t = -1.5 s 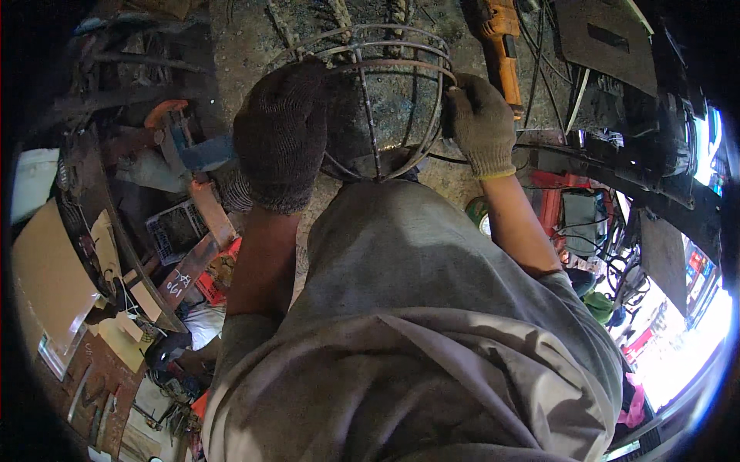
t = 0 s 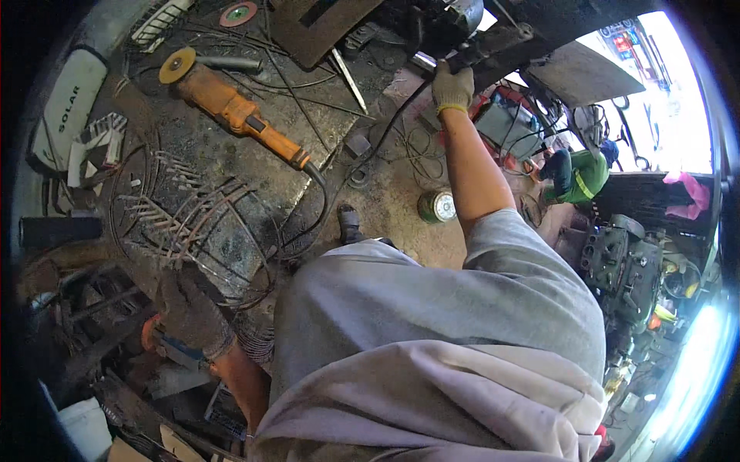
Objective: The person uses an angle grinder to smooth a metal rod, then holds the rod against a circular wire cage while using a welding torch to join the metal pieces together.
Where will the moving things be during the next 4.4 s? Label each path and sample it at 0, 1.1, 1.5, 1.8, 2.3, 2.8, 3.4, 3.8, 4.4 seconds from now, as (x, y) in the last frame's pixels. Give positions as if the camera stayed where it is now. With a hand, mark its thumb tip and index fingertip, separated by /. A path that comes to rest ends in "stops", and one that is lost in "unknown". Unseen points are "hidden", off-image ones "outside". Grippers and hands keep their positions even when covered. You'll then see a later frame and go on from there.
welding electrode holder: (465, 58) (318, 59) (293, 88) (287, 93) (285, 95) (285, 96) (290, 79) (287, 91) (291, 96)
curved metal rod: (208, 216) (204, 220) (207, 218) (206, 220) (203, 223) (206, 220) (202, 224) stops
left hand: (182, 270)/(172, 266) (195, 261)/(181, 251) (199, 263)/(186, 253) (200, 266)/(183, 257) (196, 268)/(183, 256) (195, 266)/(180, 259) (194, 270)/(180, 262) (185, 278)/(178, 263) (189, 266)/(175, 260)
right hand: (443, 57)/(458, 63) (351, 107)/(352, 63) (324, 135)/(325, 88) (323, 140)/(323, 92) (319, 143)/(322, 94) (317, 145)/(319, 94) (320, 128)/(317, 83) (320, 136)/(320, 88) (321, 143)/(322, 94)

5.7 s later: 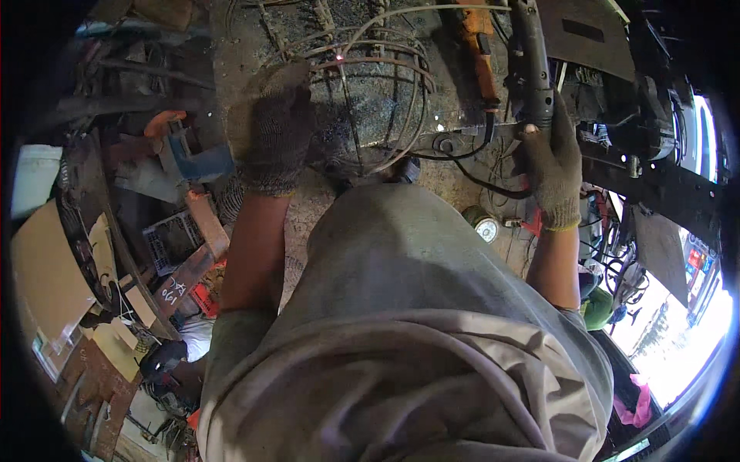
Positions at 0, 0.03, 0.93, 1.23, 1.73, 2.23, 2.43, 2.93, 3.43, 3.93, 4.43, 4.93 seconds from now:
welding electrode holder: (532, 67) (532, 67) (532, 69) (547, 66) (526, 74) (539, 67) (547, 63) (525, 77) (530, 82) (579, 91) (537, 76) (529, 71)
left hand: (302, 96)/(295, 79) (304, 93)/(296, 79) (302, 97)/(300, 82) (302, 87)/(302, 66) (303, 89)/(295, 76) (304, 91)/(301, 73) (294, 91)/(286, 74) (300, 91)/(297, 72) (307, 84)/(300, 67) (299, 83)/(296, 65) (302, 84)/(298, 70) (307, 90)/(301, 69)
right hand: (526, 124)/(545, 90) (525, 124)/(543, 92) (520, 125)/(545, 91) (530, 125)/(564, 89) (515, 129)/(532, 97) (525, 127)/(552, 95) (531, 124)/(562, 89) (514, 136)/(536, 106) (518, 139)/(537, 110) (554, 140)/(570, 115) (521, 135)/(547, 103) (517, 131)/(542, 99)

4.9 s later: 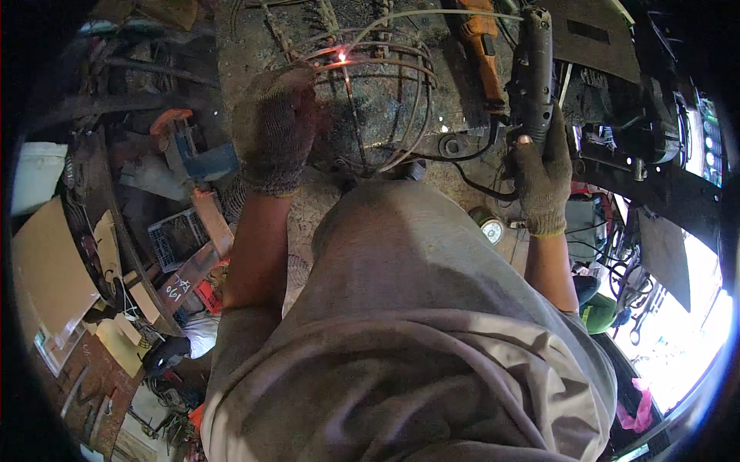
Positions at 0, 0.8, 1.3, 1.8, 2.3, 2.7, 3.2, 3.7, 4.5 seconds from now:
welding electrode holder: (533, 75) (529, 75) (565, 87) (561, 59) (569, 64) (576, 68) (584, 73) (543, 67) (532, 70)
left hand: (311, 93)/(305, 72) (310, 91)/(306, 67) (312, 84)/(313, 62) (306, 88)/(311, 68) (314, 84)/(301, 58) (313, 82)/(301, 63) (318, 86)/(311, 69) (306, 92)/(300, 80) (312, 82)/(307, 68)
right hand: (520, 135)/(546, 103) (522, 133)/(541, 103) (547, 132)/(559, 106) (531, 103)/(574, 83) (510, 81)/(541, 60) (514, 87)/(547, 75) (550, 116)/(579, 94) (526, 127)/(553, 96) (518, 128)/(541, 97)

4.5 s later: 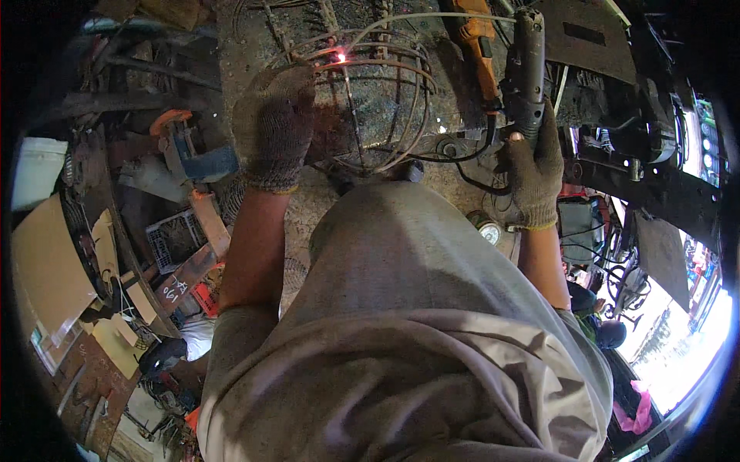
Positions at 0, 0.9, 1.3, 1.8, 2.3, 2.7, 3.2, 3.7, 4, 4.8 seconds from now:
welding electrode holder: (526, 74) (542, 77) (535, 81) (535, 82) (535, 83) (485, 56) (486, 48) (544, 62) (543, 68) (529, 68)
right hand: (512, 133)/(536, 101) (525, 131)/(544, 104) (520, 135)/(541, 107) (519, 137)/(542, 109) (515, 135)/(531, 110) (461, 90)/(462, 76) (456, 82)/(460, 67) (522, 110)/(529, 94) (519, 122)/(530, 98) (513, 125)/(531, 97)

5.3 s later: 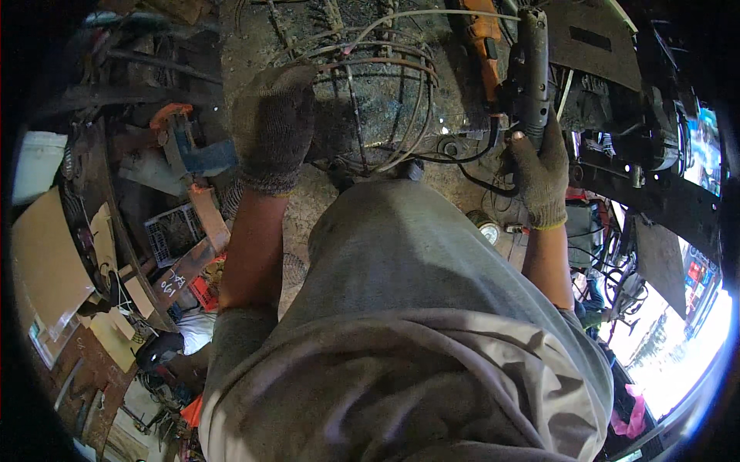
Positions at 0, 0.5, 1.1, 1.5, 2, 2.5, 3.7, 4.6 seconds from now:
welding electrode holder: (530, 73) (527, 73) (539, 72) (548, 72) (530, 78) hidden (538, 82) (533, 81)
left hand: (305, 95)/(301, 77) (306, 95)/(302, 78) (301, 92)/(289, 85) (287, 96)/(277, 97) (307, 87)/(310, 78) (307, 92)/(298, 84) (276, 107)/(262, 110) (258, 133)/(246, 130)
right hand: (514, 132)/(531, 100) (511, 132)/(531, 100) (516, 134)/(518, 115) (524, 138)/(529, 115) (515, 134)/(528, 108) (515, 136)/(524, 114) (517, 136)/(535, 107) (514, 137)/(535, 107)

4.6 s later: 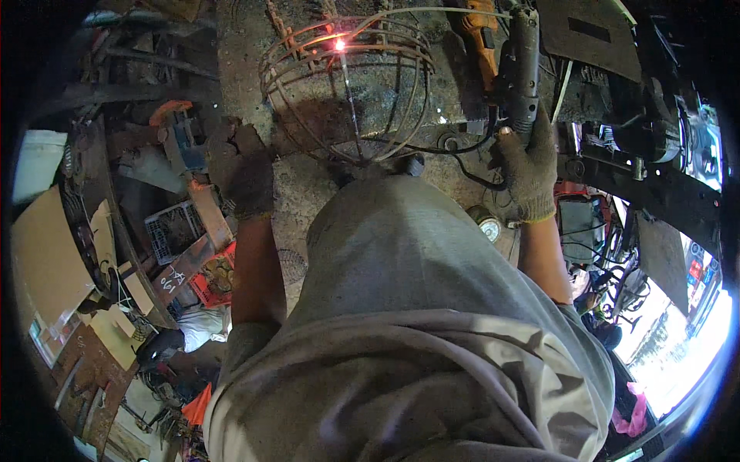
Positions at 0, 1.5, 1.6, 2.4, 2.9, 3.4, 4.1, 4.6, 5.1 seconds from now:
welding electrode holder: (523, 70) (525, 70) (523, 68) (519, 66) (538, 67) (523, 73) (515, 70) (569, 71) (603, 98)
left hand: (247, 128)/(235, 126) (238, 121)/(237, 121) (228, 127)/(232, 121) (236, 122)/(229, 123) (232, 124)/(240, 128) (246, 127)/(220, 122) (240, 125)/(231, 124) (240, 128)/(237, 131) (261, 119)/(256, 123)
right hand: (503, 129)/(526, 98) (505, 125)/(522, 96) (500, 127)/(520, 98) (511, 129)/(519, 95) (512, 125)/(534, 98) (500, 130)/(523, 100) (497, 132)/(506, 109) (521, 127)/(544, 105) (563, 126)/(572, 116)

